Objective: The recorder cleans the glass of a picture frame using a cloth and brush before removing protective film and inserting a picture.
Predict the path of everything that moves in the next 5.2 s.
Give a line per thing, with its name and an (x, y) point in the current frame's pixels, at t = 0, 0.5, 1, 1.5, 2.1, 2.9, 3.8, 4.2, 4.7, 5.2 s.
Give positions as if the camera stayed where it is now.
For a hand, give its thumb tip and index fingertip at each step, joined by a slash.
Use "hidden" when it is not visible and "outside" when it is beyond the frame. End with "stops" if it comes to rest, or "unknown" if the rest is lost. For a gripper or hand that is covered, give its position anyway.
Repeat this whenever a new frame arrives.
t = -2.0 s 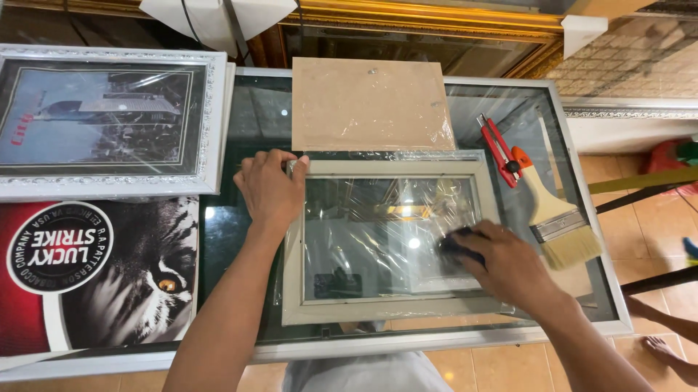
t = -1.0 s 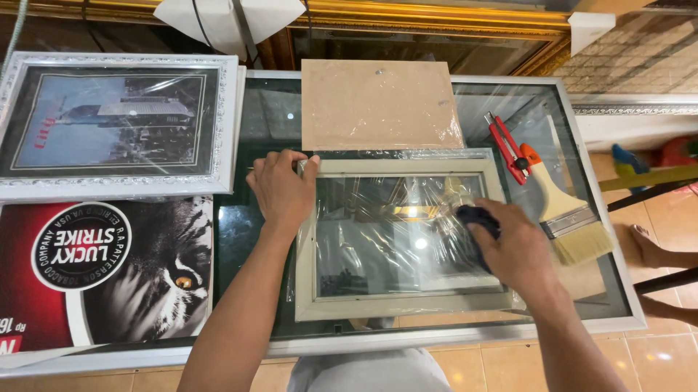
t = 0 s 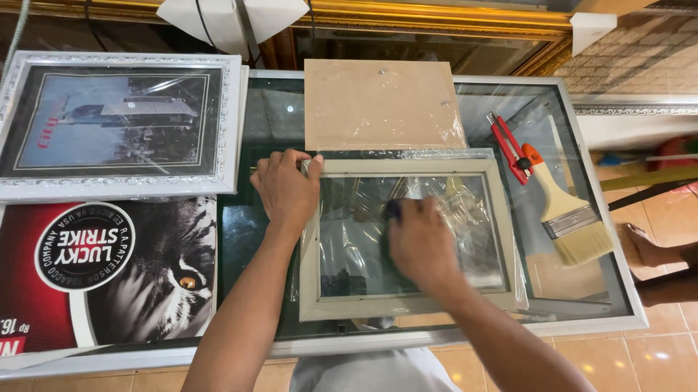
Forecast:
dark blue cloth: (395, 213) (476, 194) (322, 186) (326, 244) (473, 191) (472, 203) (446, 206) (342, 221) (424, 218) (326, 222)
right hand: (394, 226)/(404, 211) (471, 199)/(481, 183) (329, 195)/(329, 182) (337, 252)/(331, 240) (472, 192)/(467, 184) (468, 215)/(479, 196) (442, 216)/(456, 206) (345, 237)/(353, 221) (425, 232)/(431, 213) (332, 237)/(329, 221)

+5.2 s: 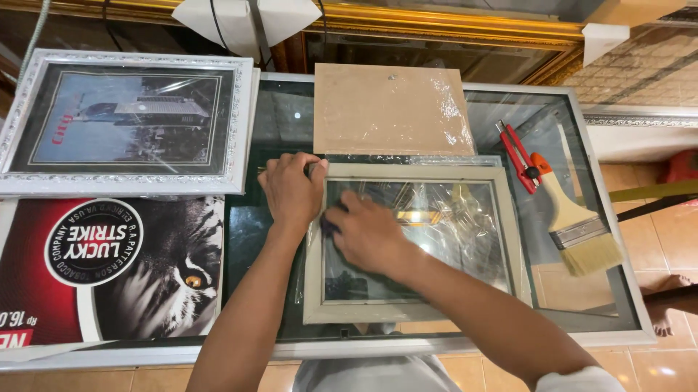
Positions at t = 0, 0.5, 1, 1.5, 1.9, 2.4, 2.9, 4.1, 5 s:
dark blue cloth: (333, 222) (476, 268) (335, 273) (466, 218) (373, 209) (336, 191) (346, 281) (423, 328) (381, 284)
left hand: (325, 165)/(316, 166) (326, 164)/(314, 166) (326, 159)/(314, 165) (327, 160)/(316, 165) (326, 161)/(315, 164) (319, 160)/(315, 165) (312, 160)/(300, 146) (420, 343)/(435, 283) (386, 299)/(374, 257)
right hand: (339, 236)/(336, 221) (489, 281)/(469, 269) (339, 287)/(329, 274) (464, 232)/(476, 215) (372, 214)/(374, 196) (341, 206)/(342, 187) (357, 291)/(341, 273) (469, 291)/(476, 228) (407, 299)/(403, 266)

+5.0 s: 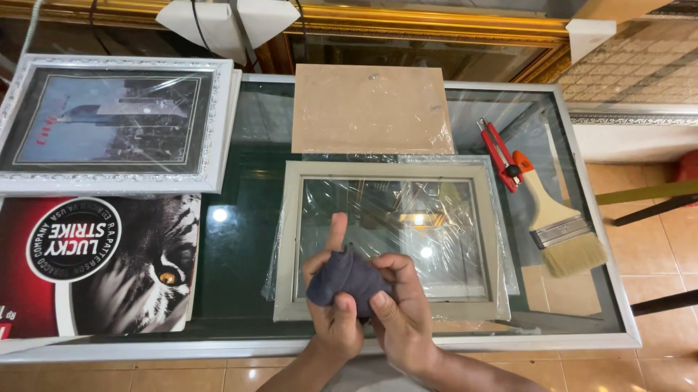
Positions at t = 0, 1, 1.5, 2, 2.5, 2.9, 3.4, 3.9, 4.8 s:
dark blue cloth: (347, 281) (307, 184) (369, 207) (432, 200) (474, 260) (332, 276) (429, 256) (332, 210) (376, 186)
left hand: (346, 295)/(341, 254) (321, 189)/(305, 190) (398, 195)/(389, 192) (470, 192)/(467, 190) (466, 274)/(472, 259) (302, 278)/(327, 291) (414, 264)/(438, 266) (335, 223)/(324, 214) (383, 207)/(378, 196)
right hand: (374, 296)/(374, 264) (473, 175)/(477, 161) (476, 180)/(473, 162) (479, 182)/(473, 162) (478, 179)/(475, 159) (481, 182)/(476, 164) (478, 182)/(474, 162) stops

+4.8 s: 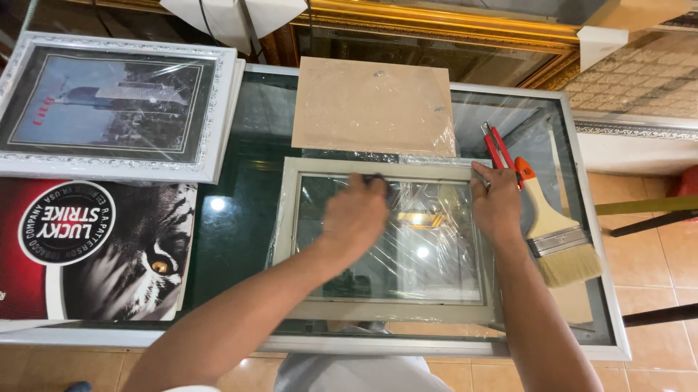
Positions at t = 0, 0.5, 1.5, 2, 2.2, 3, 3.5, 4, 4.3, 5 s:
dark blue cloth: (374, 184) (352, 218) (391, 352) (375, 319) (405, 272) (301, 186) (384, 213) (316, 195) (471, 197) (482, 218)
left hand: (380, 206)/(376, 194) (346, 233)/(333, 205) (376, 328)/(382, 249) (348, 269)/(347, 212) (348, 214)/(336, 161) (303, 155)/(298, 162) (302, 154)/(296, 162) (302, 151)/(296, 160) (301, 150)/(297, 160) (306, 155)/(298, 162)
right hand: (474, 185)/(473, 164) (400, 247)/(393, 210) (401, 376)/(390, 353) (368, 349)/(375, 282) (413, 289)/(409, 240) (302, 198)/(305, 177) (383, 225)/(386, 195) (310, 207)/(322, 182) (457, 203)/(481, 180) (470, 223)/(490, 210)

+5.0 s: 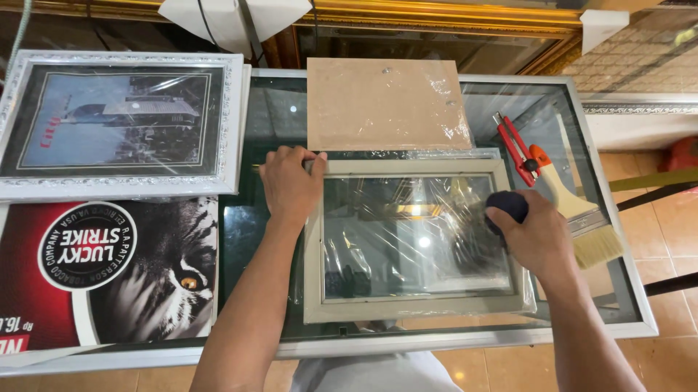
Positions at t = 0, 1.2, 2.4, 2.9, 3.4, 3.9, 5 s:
dark blue cloth: (505, 209) (393, 238) (439, 190) (487, 190) (333, 195) (429, 204) (425, 244)
right hand: (495, 215)/(512, 201) (380, 251)/(387, 218) (439, 205)/(440, 177) (486, 209)/(487, 178) (335, 212)/(341, 183) (423, 220)/(439, 196) (430, 264)/(423, 231)

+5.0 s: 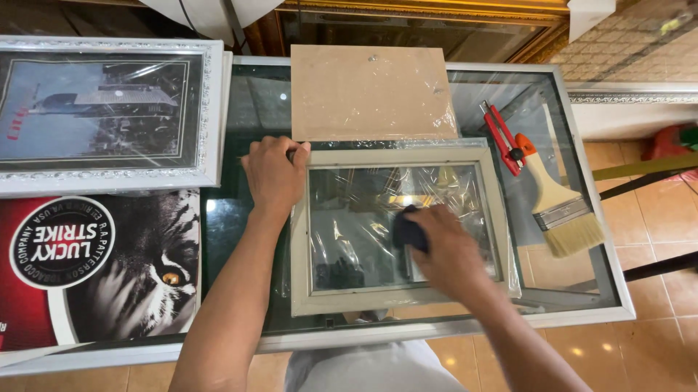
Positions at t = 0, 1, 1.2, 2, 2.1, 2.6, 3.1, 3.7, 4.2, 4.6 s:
dark blue cloth: (410, 231) (324, 183) (401, 178) (451, 257) (398, 254) (483, 239) (331, 230) (321, 226) (428, 182) (365, 183)
right hand: (416, 251)/(408, 218) (335, 202)/(322, 175) (410, 199)/(399, 171) (466, 281)/(444, 256) (421, 279)/(391, 253) (494, 265)/(477, 232) (337, 253)/(322, 223) (327, 248)/(313, 217) (429, 205)/(426, 173) (372, 204)/(367, 174)

